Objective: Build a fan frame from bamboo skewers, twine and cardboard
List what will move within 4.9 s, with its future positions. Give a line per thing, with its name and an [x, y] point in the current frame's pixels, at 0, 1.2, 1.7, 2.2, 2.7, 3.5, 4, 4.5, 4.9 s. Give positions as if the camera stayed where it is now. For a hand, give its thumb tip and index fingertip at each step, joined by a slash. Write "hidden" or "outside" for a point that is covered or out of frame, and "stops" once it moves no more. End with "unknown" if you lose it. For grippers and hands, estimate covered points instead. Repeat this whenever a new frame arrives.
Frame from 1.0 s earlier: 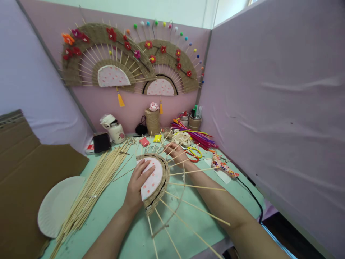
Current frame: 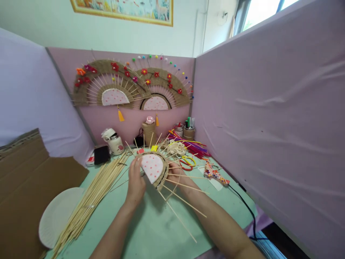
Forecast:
semicircular cardboard fan frame with skewers and twine: [156, 170] [149, 188] [146, 192] [147, 192] [145, 192] [149, 192] [150, 191] [153, 191] [154, 190]
floral-patterned hot glue gun: [215, 175] [215, 175] [215, 175] [215, 175] [215, 175] [212, 170] [215, 155] [202, 145] [179, 145]
left hand: [144, 172]/[143, 159] [125, 164]/[146, 158] [124, 164]/[147, 158] [127, 165]/[147, 158] [126, 164]/[145, 156] [127, 166]/[145, 160] [129, 166]/[148, 160] [133, 165]/[150, 161] [136, 165]/[151, 162]
right hand: [163, 161]/[164, 161] [154, 176]/[152, 176] [152, 179]/[150, 178] [152, 181]/[154, 182] [177, 186]/[175, 188] [213, 174]/[215, 168] [218, 157]/[219, 161] [199, 154]/[204, 153] [182, 152]/[181, 149]

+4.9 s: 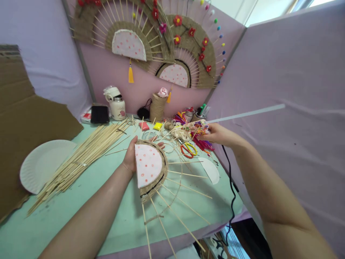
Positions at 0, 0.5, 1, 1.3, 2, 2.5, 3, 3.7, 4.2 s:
floral-patterned hot glue gun: [196, 129] [180, 131] stops
right hand: [196, 137]/[194, 134] [181, 141]/[190, 138] stops

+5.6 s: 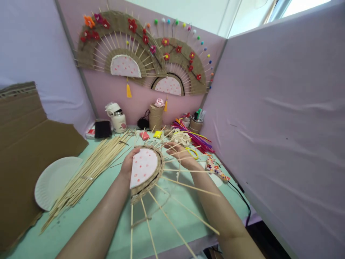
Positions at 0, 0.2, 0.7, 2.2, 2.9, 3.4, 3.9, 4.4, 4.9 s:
semicircular cardboard fan frame with skewers and twine: [149, 170] [151, 175] [153, 179] [152, 180] [151, 179] [148, 172] [150, 174] stops
left hand: [142, 150]/[151, 148] [143, 153]/[153, 151] [148, 157]/[155, 157] [146, 156]/[156, 156] [145, 155]/[154, 153] [138, 153]/[148, 149] [141, 153]/[149, 152] [141, 156]/[150, 154] [142, 157]/[150, 154]
right hand: [166, 151]/[166, 145] [163, 156]/[162, 154] [170, 148]/[170, 150] unknown

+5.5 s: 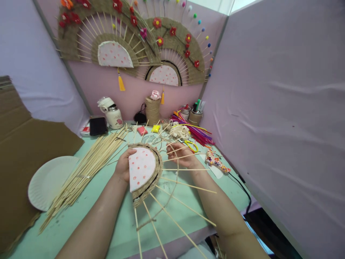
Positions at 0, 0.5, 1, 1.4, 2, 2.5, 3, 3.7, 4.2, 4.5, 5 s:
left hand: [137, 153]/[148, 148] [138, 155]/[148, 149] [138, 155]/[149, 151] [138, 155]/[148, 151] [137, 154]/[148, 149] [141, 155]/[151, 153] [142, 156]/[151, 154] [139, 154]/[149, 149] [138, 152]/[146, 146] [138, 152]/[146, 146] [142, 154]/[152, 150]

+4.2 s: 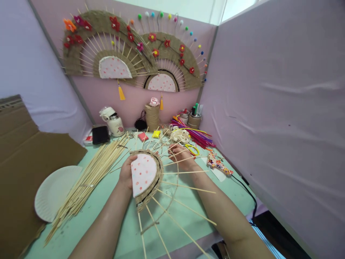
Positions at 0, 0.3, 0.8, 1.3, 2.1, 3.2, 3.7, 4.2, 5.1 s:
semicircular cardboard fan frame with skewers and twine: [149, 177] [149, 177] [153, 179] [149, 172] [153, 175] [153, 171] [158, 165] [147, 159] [126, 149]
left hand: [139, 158]/[147, 152] [139, 159]/[148, 152] [144, 160]/[153, 156] [136, 157]/[141, 150] [140, 154]/[152, 152] [136, 157]/[131, 150] [150, 158]/[149, 149] unknown
right hand: [173, 152]/[171, 147] [173, 152]/[172, 148] [167, 150]/[167, 146] [170, 149]/[172, 147] [166, 152]/[166, 145] [157, 167]/[154, 159] [161, 159]/[159, 152] [156, 163]/[155, 157] [215, 165]/[217, 159]

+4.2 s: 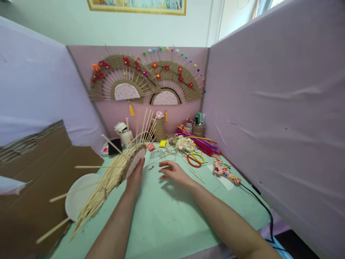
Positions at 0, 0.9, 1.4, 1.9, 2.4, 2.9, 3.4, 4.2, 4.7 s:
semicircular cardboard fan frame with skewers and twine: [153, 166] [135, 157] [138, 158] [136, 158] [138, 161] [140, 162] stops
floral-patterned hot glue gun: [225, 171] [221, 167] [222, 157] [182, 142] [178, 151] stops
right hand: [161, 170]/[160, 165] [221, 173]/[223, 166] [222, 163]/[219, 161] [181, 150]/[181, 146] [179, 154]/[177, 152] [180, 153]/[180, 153] stops

